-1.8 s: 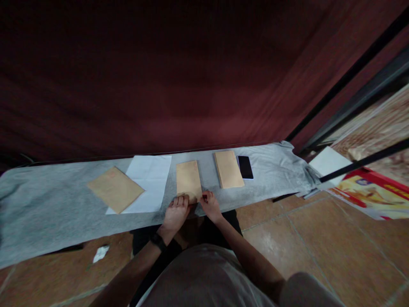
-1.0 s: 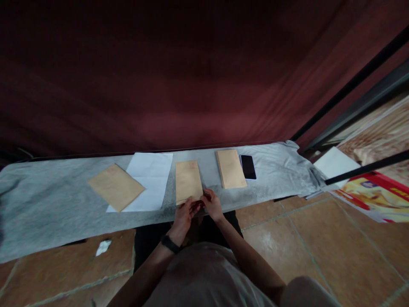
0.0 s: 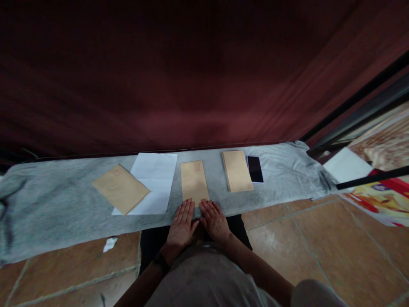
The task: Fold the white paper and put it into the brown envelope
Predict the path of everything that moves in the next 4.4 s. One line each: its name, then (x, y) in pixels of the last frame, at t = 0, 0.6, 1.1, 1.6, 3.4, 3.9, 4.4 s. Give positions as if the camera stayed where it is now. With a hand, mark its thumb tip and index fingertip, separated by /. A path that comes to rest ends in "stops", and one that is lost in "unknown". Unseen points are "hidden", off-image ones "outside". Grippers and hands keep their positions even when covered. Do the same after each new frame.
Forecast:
brown envelope: (194, 182) (194, 182) (194, 182) (194, 182) (197, 183) (199, 175) (197, 176)
left hand: (196, 221)/(195, 204) (203, 192)/(204, 180) (202, 188)/(201, 176) (196, 214)/(199, 201) (198, 206)/(196, 207) (198, 201)/(197, 201) (196, 199)/(195, 199)

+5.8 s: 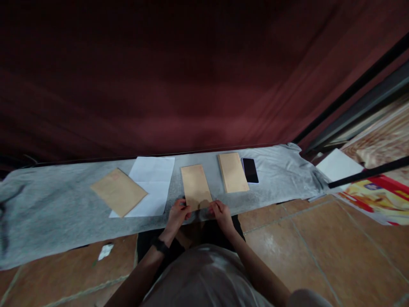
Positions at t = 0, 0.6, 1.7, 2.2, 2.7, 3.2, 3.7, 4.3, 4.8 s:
left hand: (193, 206)/(188, 203) (203, 190)/(204, 181) (197, 190)/(193, 179) (202, 195)/(203, 183) (198, 219)/(199, 203) (195, 227)/(195, 210) (196, 228)/(194, 210) (207, 194)/(204, 183) (207, 189)/(204, 178)
right hand: (211, 204)/(207, 206) (200, 216)/(199, 203) (201, 216)/(199, 202) (200, 217)/(199, 204) (202, 217)/(201, 203) (209, 219)/(208, 204) (206, 221)/(203, 208) (209, 219)/(204, 208) (211, 219)/(204, 207)

